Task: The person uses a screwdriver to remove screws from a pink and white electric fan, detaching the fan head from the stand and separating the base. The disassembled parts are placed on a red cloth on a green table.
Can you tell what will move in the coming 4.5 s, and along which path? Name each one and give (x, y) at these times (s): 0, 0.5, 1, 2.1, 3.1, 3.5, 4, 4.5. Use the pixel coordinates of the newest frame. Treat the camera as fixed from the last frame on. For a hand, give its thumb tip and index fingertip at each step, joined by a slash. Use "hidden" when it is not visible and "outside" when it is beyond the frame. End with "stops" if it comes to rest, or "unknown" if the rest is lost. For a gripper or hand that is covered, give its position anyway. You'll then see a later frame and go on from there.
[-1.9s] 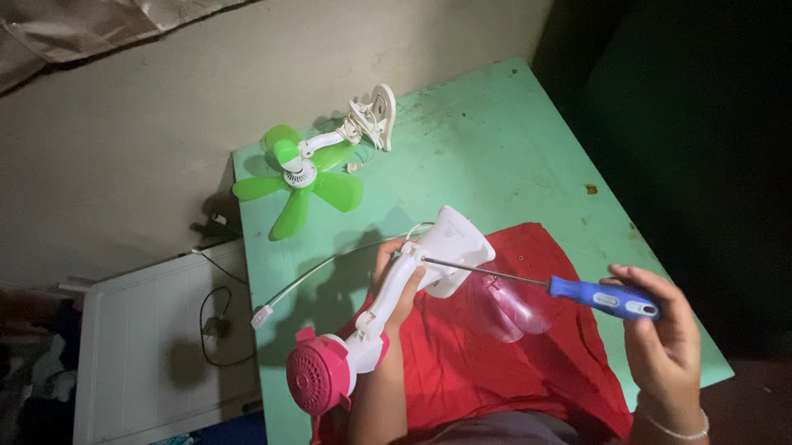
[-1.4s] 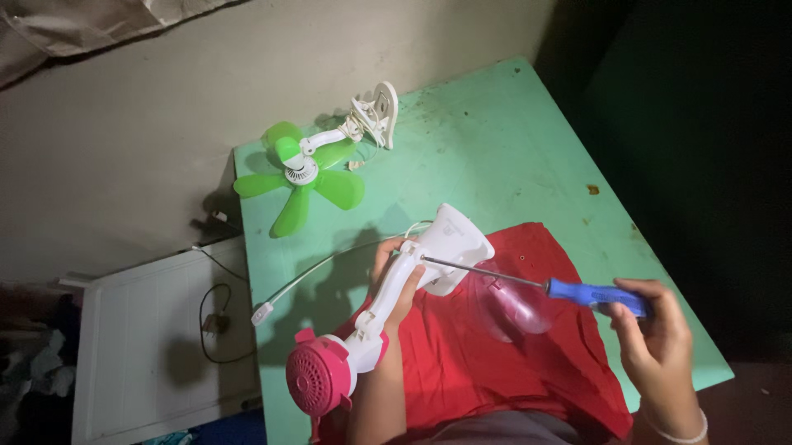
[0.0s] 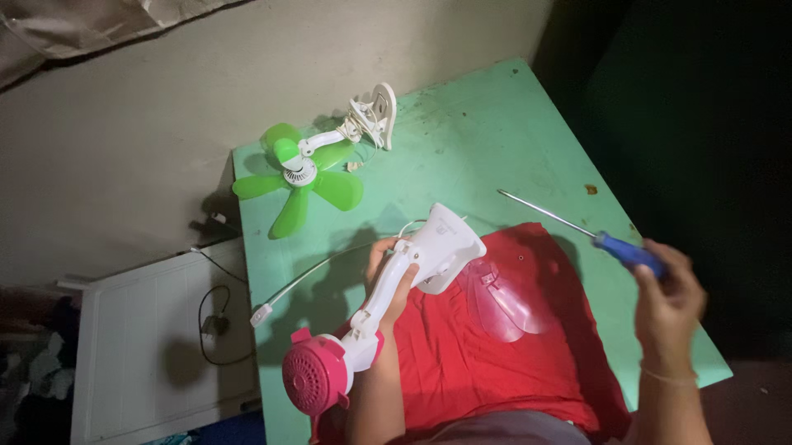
blue-handled screwdriver: (615, 247) (544, 248) (549, 258) stops
pink and white fan head with arm: (346, 350) (349, 354) (370, 359) (380, 350) (397, 346) (393, 331) (396, 324) (384, 318)
white fan clip base: (445, 247) (452, 248) (458, 231) (471, 231) (466, 223) (455, 225) (456, 227) (455, 283)
left hand: (414, 263)/(402, 242) (421, 269)/(405, 246) (430, 268)/(411, 246) (443, 273)/(427, 248) (448, 266)/(429, 242) (443, 260)/(423, 239) stops
right hand: (635, 269)/(641, 253) (559, 253)/(563, 238) (443, 271)/(439, 264) (452, 279)/(452, 267) (450, 259)/(458, 252) (447, 262)/(451, 256) (446, 253)/(453, 247) (453, 266)/(455, 257)

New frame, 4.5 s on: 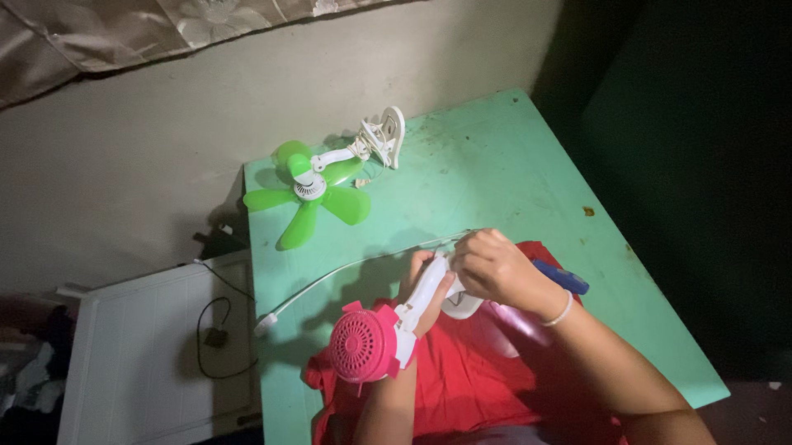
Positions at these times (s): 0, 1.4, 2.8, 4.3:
white fan clip base: (460, 297) (446, 302) (444, 295) (456, 242)
left hand: (451, 274)/(434, 256) (438, 275)/(429, 256) (435, 270)/(420, 254) (450, 276)/(426, 255)
right hand: (461, 278)/(463, 270) (440, 269)/(451, 266) (439, 264)/(446, 262) (449, 266)/(456, 261)

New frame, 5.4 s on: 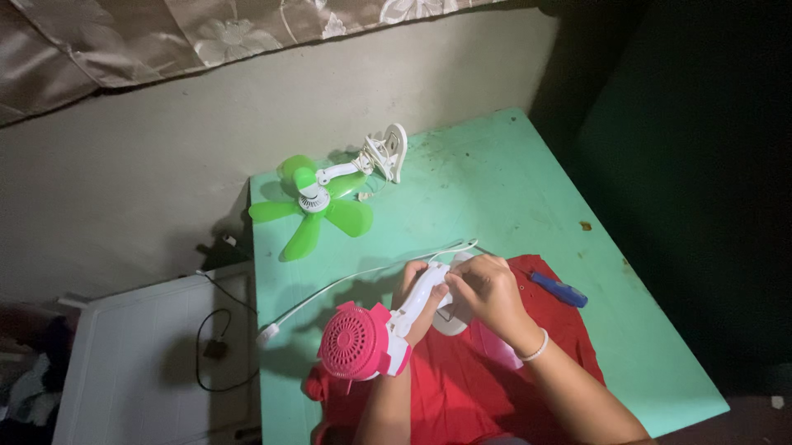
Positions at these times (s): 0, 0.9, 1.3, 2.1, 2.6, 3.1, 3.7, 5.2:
pink and white fan head with arm: (386, 330) (368, 306) (385, 300) (388, 310) (383, 314) (386, 312) (382, 315) (376, 302)
white fan clip base: (450, 314) (437, 299) (441, 295) (448, 291) (450, 294) (448, 293) (450, 296) (443, 292)
left hand: (446, 284)/(432, 269) (428, 264)/(418, 254) (435, 256)/(423, 245) (442, 260)/(424, 246) (442, 264)/(425, 246) (444, 264)/(424, 246) (445, 268)/(429, 250) (435, 257)/(425, 248)
right hand: (450, 280)/(457, 276) (443, 271)/(444, 258) (443, 251)/(448, 250) (451, 254)/(452, 247) (462, 259)/(462, 250) (453, 259)/(458, 255) (454, 265)/(459, 261) (443, 269)/(456, 250)

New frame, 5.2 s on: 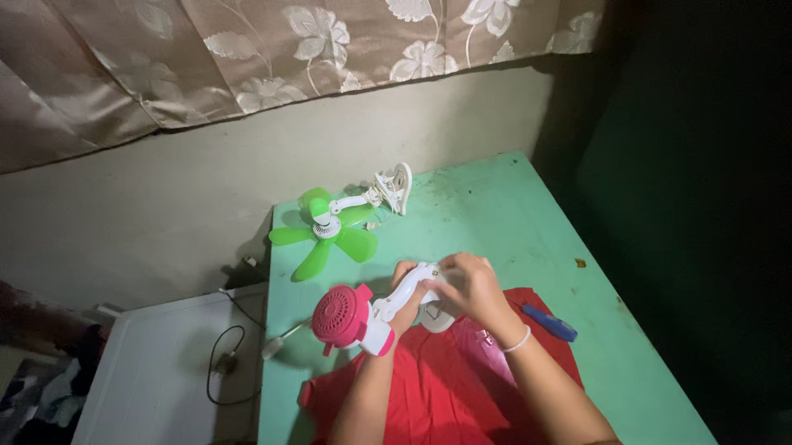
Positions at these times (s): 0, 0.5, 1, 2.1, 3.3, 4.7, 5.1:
pink and white fan head with arm: (374, 316) (376, 314) (375, 312) (384, 310) (417, 350) (429, 378) (429, 377)
white fan clip base: (436, 311) (435, 311) (435, 310) (431, 311) (434, 260) (441, 256) (440, 255)
left hand: (429, 278)/(422, 270) (429, 279)/(422, 268) (428, 277)/(422, 267) (431, 277)/(419, 270) (445, 296)/(413, 266) (455, 309)/(416, 282) (456, 309)/(416, 282)
right hand: (433, 286)/(445, 270) (439, 280)/(442, 272) (441, 282)/(440, 273) (437, 279)/(441, 269) (441, 276)/(442, 281) (445, 293)/(448, 283) (447, 289)/(449, 286)

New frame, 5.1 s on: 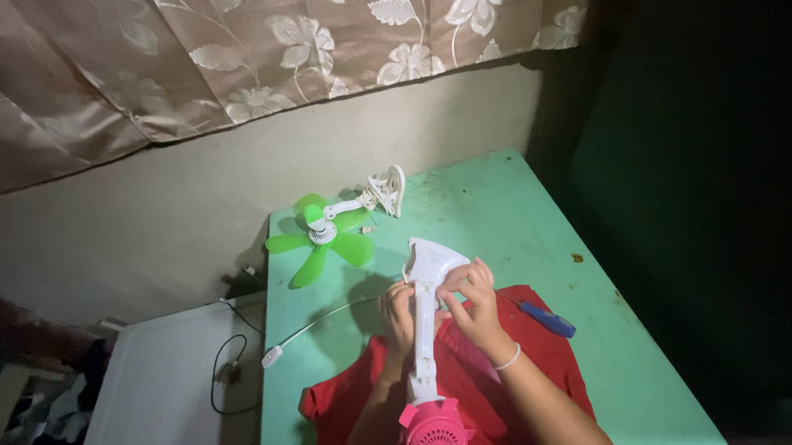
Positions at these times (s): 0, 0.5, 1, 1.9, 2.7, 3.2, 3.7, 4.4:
pink and white fan head with arm: (426, 383) (425, 386) (427, 385) (432, 398) (428, 400) (437, 396) (449, 407) (441, 415)
white fan clip base: (433, 261) (432, 262) (434, 262) (435, 269) (435, 270) (439, 277) (441, 294) (457, 355)
left hand: (450, 314)/(410, 289) (452, 315)/(410, 289) (451, 313)/(410, 288) (458, 337)/(415, 308) (456, 338)/(415, 308) (461, 329)/(422, 302) (436, 343)/(425, 315) (444, 358)/(424, 339)
right hand: (441, 295)/(442, 292) (444, 298)/(444, 284) (444, 300)/(443, 288) (446, 313)/(442, 312) (447, 314)/(446, 307) (450, 309)/(446, 303) (454, 330)/(449, 327) (444, 342)/(439, 336)

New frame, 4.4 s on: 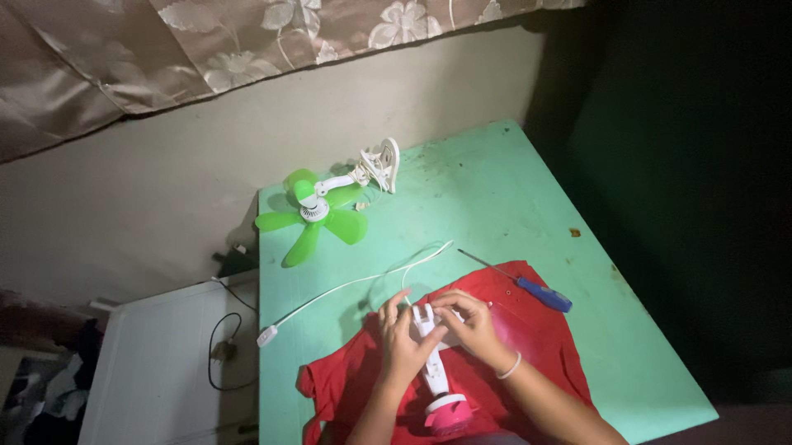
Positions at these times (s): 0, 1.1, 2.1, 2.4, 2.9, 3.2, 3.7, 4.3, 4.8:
blue-handled screwdriver: (533, 289) (533, 289) (533, 289) (533, 289) (533, 289) (533, 289) (533, 289) (536, 285) (625, 284)
pink and white fan head with arm: (438, 383) (413, 333) (451, 194) (457, 234) (450, 262) (450, 276) (449, 291) (433, 306) (433, 301)
white fan clip base: (448, 334) (448, 334) (445, 316) (418, 301) (375, 281) stops
left hand: (440, 328)/(420, 310) (335, 288)/(369, 274) (438, 332)/(426, 294) (406, 296)/(404, 277) (389, 263)/(402, 254) (429, 278)/(439, 262) (419, 289)/(443, 276) (396, 292)/(426, 279) (400, 292)/(430, 281)
right hand: (440, 313)/(435, 307) (509, 301)/(508, 295) (448, 202)/(456, 179) (462, 237)/(460, 224) (470, 259)/(441, 254) (473, 263)/(442, 272) (475, 281)/(446, 292) (541, 303)/(553, 285) (667, 299)/(648, 286)

